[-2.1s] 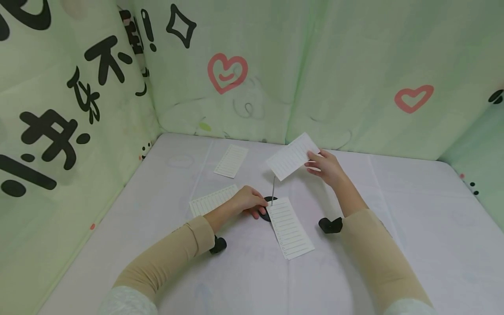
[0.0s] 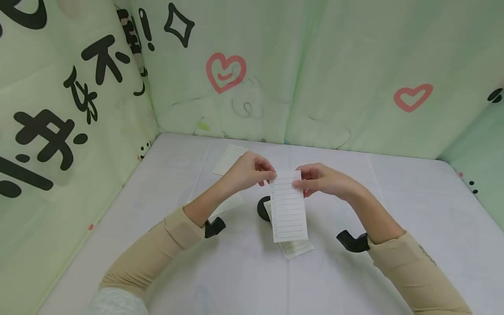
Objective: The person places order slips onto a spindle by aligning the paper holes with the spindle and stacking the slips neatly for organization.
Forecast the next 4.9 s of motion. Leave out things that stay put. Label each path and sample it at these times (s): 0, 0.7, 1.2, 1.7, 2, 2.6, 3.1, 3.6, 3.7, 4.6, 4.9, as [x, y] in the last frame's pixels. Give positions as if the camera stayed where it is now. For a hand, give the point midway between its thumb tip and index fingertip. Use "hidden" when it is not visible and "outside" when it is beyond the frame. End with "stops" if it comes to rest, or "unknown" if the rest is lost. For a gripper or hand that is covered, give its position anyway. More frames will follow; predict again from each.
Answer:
white lined order slip: [288, 206] [290, 193] [293, 196] [292, 197] [291, 199] [291, 199] [290, 199] [290, 207] [290, 211] [289, 223] [289, 225]
left hand: [281, 176] [277, 167] [278, 170] [278, 171] [278, 173] [278, 174] [279, 174] [277, 184] [276, 187] [275, 201] [274, 202]
right hand: [298, 185] [307, 197] [312, 202] [310, 202] [310, 204] [310, 205] [308, 205] [309, 213] [309, 216] [308, 225] [308, 227]

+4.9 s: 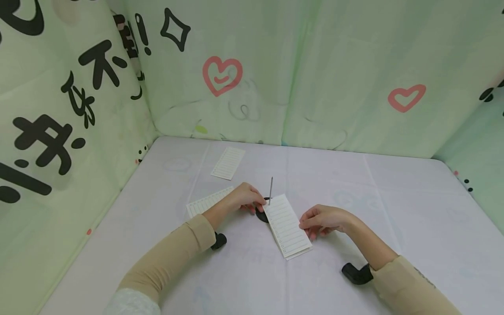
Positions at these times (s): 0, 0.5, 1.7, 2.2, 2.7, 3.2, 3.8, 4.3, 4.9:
white lined order slip: [208, 203] [208, 203] [208, 203] [208, 203] [215, 209] stops
left hand: [272, 203] [271, 205] [267, 196] [246, 185] [240, 190] stops

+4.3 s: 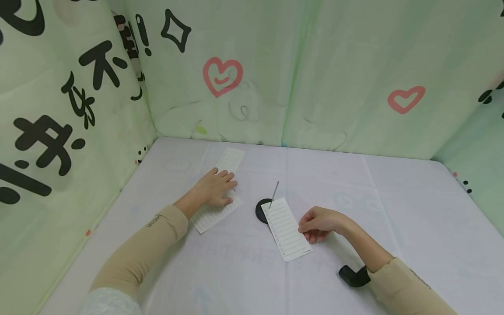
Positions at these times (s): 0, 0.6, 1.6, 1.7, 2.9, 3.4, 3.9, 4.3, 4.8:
white lined order slip: [217, 211] [216, 212] [217, 207] [217, 205] [275, 189] [287, 190] [296, 197] [299, 204] [298, 204]
left hand: [241, 192] [240, 194] [242, 186] [243, 185] [267, 165] [273, 167] [278, 175] [281, 179] [282, 179]
right hand: [305, 231] [305, 231] [306, 231] [306, 231] [306, 200] [306, 194] [314, 201] [315, 210] [315, 211]

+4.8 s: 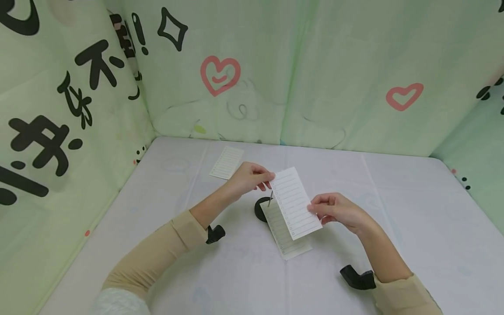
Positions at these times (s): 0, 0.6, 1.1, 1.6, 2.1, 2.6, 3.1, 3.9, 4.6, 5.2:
white lined order slip: [295, 203] [294, 202] [293, 199] [291, 198] [291, 199] [291, 201] [290, 208] [287, 220] [286, 225] [286, 228]
left hand: [280, 178] [278, 175] [277, 175] [276, 175] [276, 176] [278, 179] [276, 186] [273, 198] [272, 204] [271, 206]
right hand: [314, 210] [313, 207] [311, 206] [310, 205] [309, 205] [309, 207] [309, 214] [306, 224] [304, 230] [305, 232]

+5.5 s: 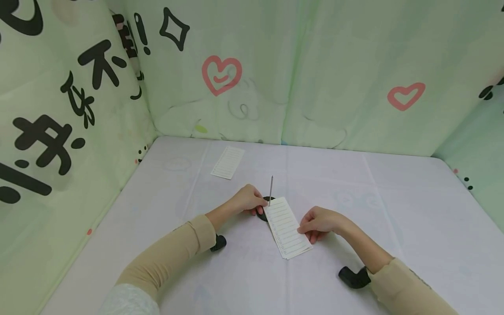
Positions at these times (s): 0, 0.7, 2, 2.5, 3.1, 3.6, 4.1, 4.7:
left hand: [272, 206] [264, 194] [235, 156] [238, 155] [237, 158] [236, 157] [237, 156] [238, 152]

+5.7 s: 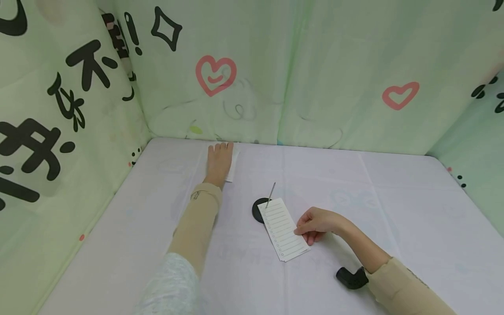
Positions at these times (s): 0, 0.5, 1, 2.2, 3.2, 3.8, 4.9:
white lined order slip: [232, 164] [234, 157] [240, 149] [273, 162] [288, 184] [297, 191] [295, 202]
left hand: [237, 149] [236, 142] [235, 140] [263, 153] [276, 168] [277, 167] [278, 176]
right hand: [304, 233] [304, 233] [303, 233] [311, 183] [309, 190] [316, 196] [313, 207]

